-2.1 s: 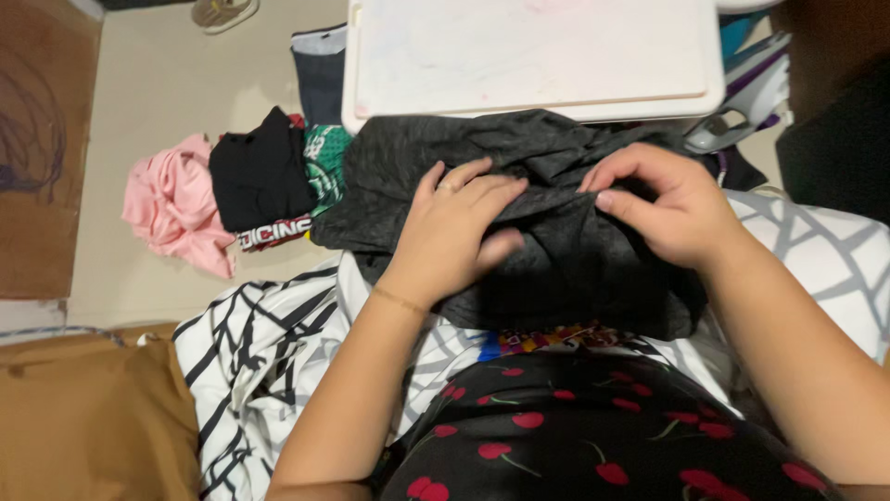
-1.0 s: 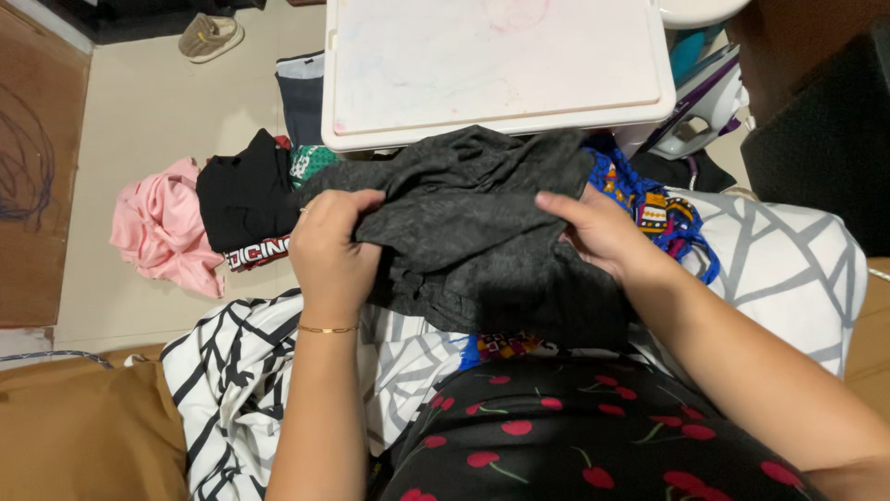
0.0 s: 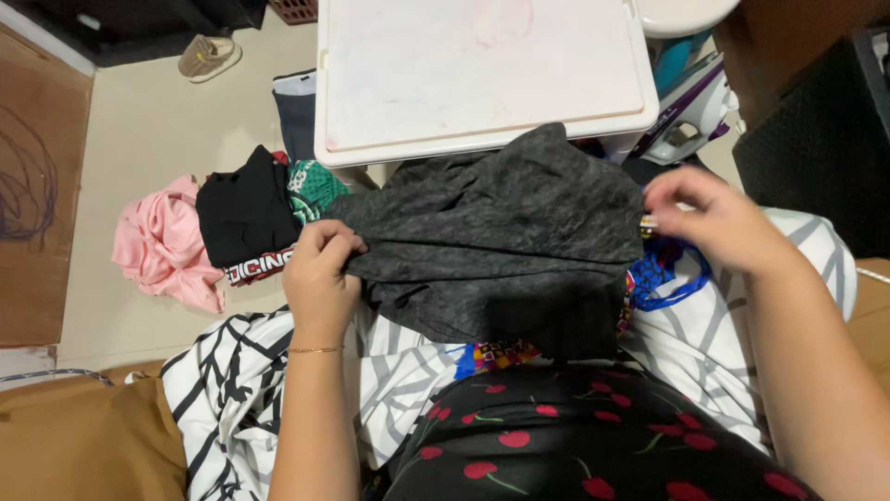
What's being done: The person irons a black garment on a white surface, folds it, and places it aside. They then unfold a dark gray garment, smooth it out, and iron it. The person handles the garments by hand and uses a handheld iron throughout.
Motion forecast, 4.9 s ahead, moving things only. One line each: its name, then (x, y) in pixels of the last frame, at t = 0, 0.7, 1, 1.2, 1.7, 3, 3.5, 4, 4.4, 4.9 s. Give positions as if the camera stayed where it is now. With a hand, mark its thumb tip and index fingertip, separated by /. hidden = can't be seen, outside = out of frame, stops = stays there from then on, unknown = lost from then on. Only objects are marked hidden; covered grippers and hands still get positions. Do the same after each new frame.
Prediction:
dark gray garment: (501, 244) (580, 211) (520, 229) (526, 222) (532, 238) (530, 245) (518, 255) (531, 255) (521, 254) (530, 248)
left hand: (346, 262)/(359, 244) (358, 247)/(359, 231) (378, 253)/(388, 251) (376, 254)/(384, 240) (364, 262)/(384, 233) (436, 322)/(436, 308) (426, 257)/(418, 224) (420, 267)/(421, 262) (422, 336)/(419, 326) (454, 286)/(470, 278)
right hand: (651, 221)/(647, 205) (819, 107)/(726, 99) (613, 182)/(580, 183) (625, 203)/(592, 191) (628, 263)/(610, 251) (658, 174)/(669, 139) (598, 221)/(604, 202) (632, 304)/(616, 296) (554, 229)/(550, 197) (531, 326)/(515, 322)

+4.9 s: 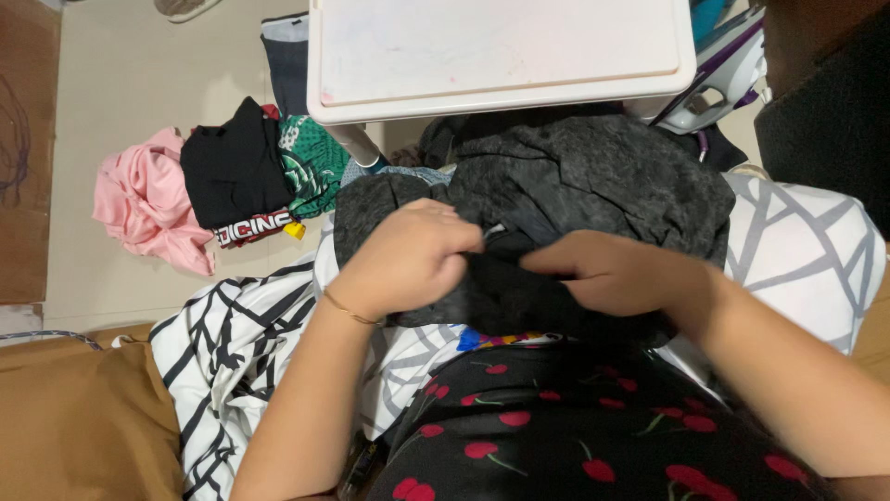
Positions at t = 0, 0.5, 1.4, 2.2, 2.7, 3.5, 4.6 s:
dark gray garment: (542, 223) (537, 203) (575, 213) (513, 224) (492, 204) (478, 225) (485, 250)
left hand: (459, 262)/(476, 254) (378, 165)/(349, 150) (490, 123)/(490, 134) (437, 141)/(450, 106) (282, 109)/(316, 84) (279, 219)/(283, 188) (460, 210)/(472, 183)
right hand: (540, 306)/(522, 300) (642, 86)/(640, 66) (592, 86)/(595, 64) (555, 146)/(557, 56) (563, 129)/(548, 95) (570, 153)/(568, 130) (515, 248)/(516, 223)

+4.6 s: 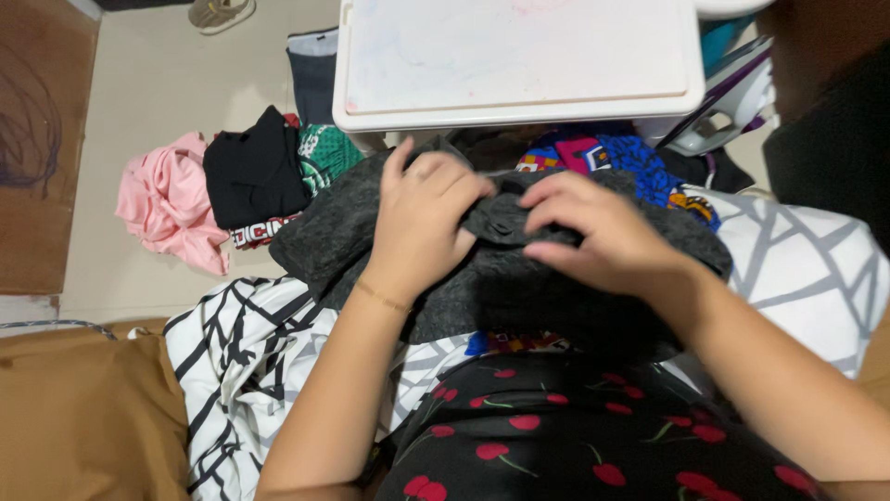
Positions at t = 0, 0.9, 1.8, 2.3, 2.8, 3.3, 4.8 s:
dark gray garment: (501, 257) (529, 234) (518, 203) (553, 172) (535, 152) (526, 149) (514, 127)
left hand: (478, 216)/(491, 190) (484, 187)/(490, 162) (430, 43)/(443, 16) outside (408, 195)/(393, 161) (356, 187)/(353, 176) (264, 81)/(261, 81)
right hand: (531, 256)/(532, 231) (602, 165)/(597, 124) (569, 101)/(568, 36) (657, 3)/outside (512, 50)/(493, 17) (509, 47)/(492, 4) outside

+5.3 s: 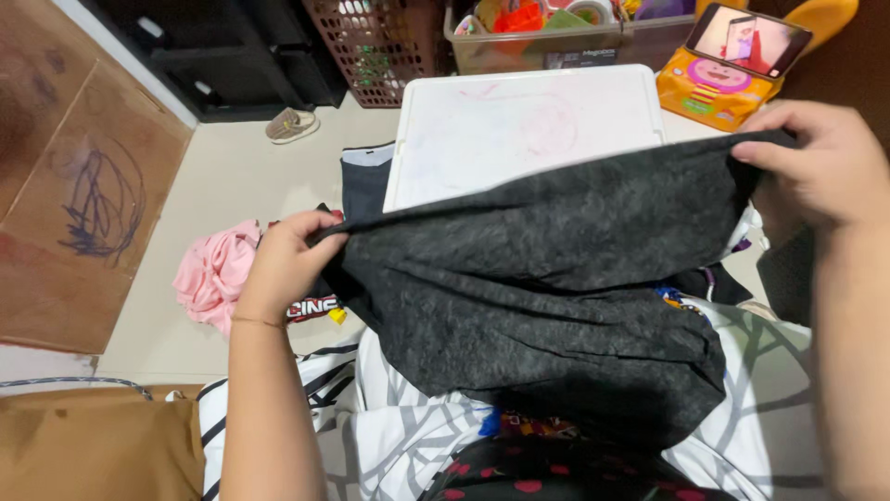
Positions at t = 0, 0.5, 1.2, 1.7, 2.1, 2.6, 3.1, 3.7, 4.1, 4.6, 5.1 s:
dark gray garment: (542, 285) (518, 261) (514, 247) (513, 239) (495, 243) (497, 241) (497, 241) (509, 247) (498, 243) (490, 241) (492, 227)
left hand: (338, 243)/(337, 233) (236, 176)/(225, 161) (370, 91)/(366, 90) (508, 186)/(509, 160) (444, 237)/(444, 235) (564, 254)/(560, 237) (580, 260)/(578, 247) (532, 204)/(519, 165) (514, 184)/(494, 146) (517, 186)/(482, 140) (585, 195)/(570, 145)
right hand: (726, 158)/(730, 143) (715, 118)/(726, 127) (675, 110)/(694, 109) (581, 150)/(590, 121) (554, 183)/(566, 137) (689, 185)/(696, 172) (680, 259)/(690, 261) (660, 218)/(667, 189) (606, 183)/(630, 135) (545, 175)/(568, 121) (756, 212)/(786, 181)

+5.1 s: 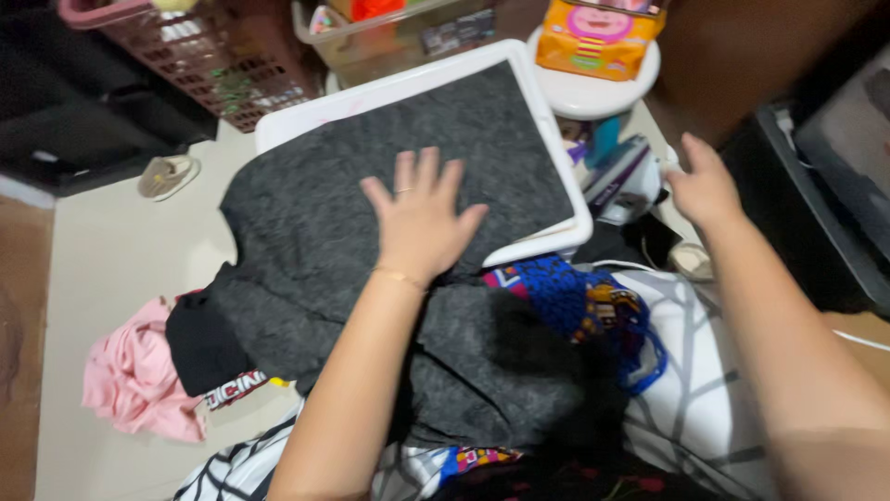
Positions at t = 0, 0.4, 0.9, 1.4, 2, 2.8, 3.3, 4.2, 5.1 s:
dark gray garment: (403, 264) (403, 269) (403, 269) (403, 269) (403, 269) (406, 285) stops
purple and white iron: (626, 181) (626, 181) (629, 184) (654, 140) (431, 205) (393, 199) (377, 190) (386, 226) (423, 202)
left hand: (478, 217)/(450, 167) (582, 191)/(555, 130) (583, 190)/(556, 129) (503, 145)/(495, 109) (375, 203)/(349, 168) (342, 196)/(327, 165) (345, 196)/(327, 164) (342, 193)/(323, 161) (392, 210)/(354, 171)
right hand: (659, 173)/(679, 135) (651, 210)/(682, 174) (628, 214)/(642, 193) (640, 160)/(663, 134) (414, 172)/(436, 131) (391, 169)/(410, 128) (370, 160)/(389, 119) (401, 200)/(424, 155) (420, 169)/(448, 129)

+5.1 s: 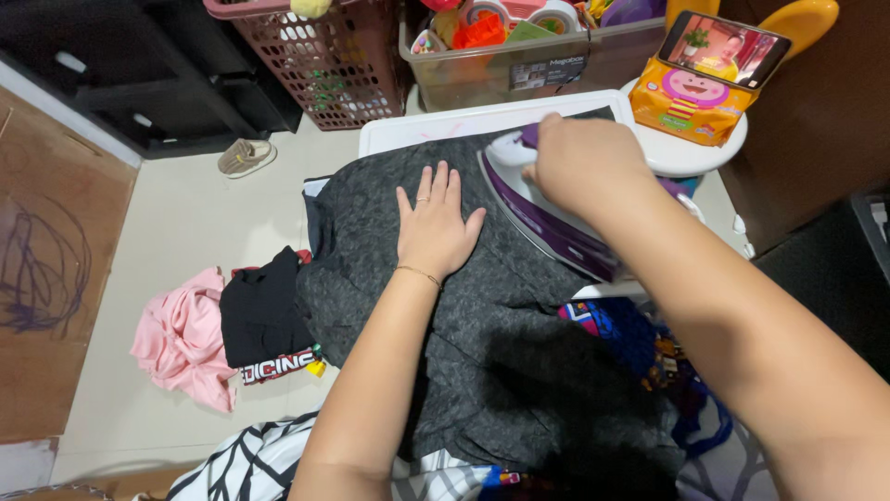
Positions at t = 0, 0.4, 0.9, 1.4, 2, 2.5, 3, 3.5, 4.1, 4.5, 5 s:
purple and white iron: (553, 202) (544, 186) (586, 181) (645, 177) (627, 224) (604, 185) (550, 156) (542, 150) (522, 143) (517, 141) (538, 168)
left hand: (481, 211)/(452, 169) (483, 210)/(452, 168) (483, 208)/(453, 166) (486, 209)/(456, 166) (486, 211)/(456, 168) (478, 210)/(449, 169) (479, 209)/(449, 168) (478, 207)/(448, 167) (451, 195)/(436, 168) (432, 196)/(435, 175) (428, 203)/(429, 175)
right hand: (529, 176)/(564, 143) (518, 157)/(546, 124) (560, 149)/(596, 116) (632, 167)/(649, 118) (649, 237)/(623, 186) (578, 167)/(625, 121) (531, 137)/(555, 96) (518, 126)/(545, 87) (504, 125)/(517, 82) (493, 124)/(507, 82) (522, 163)/(515, 122)

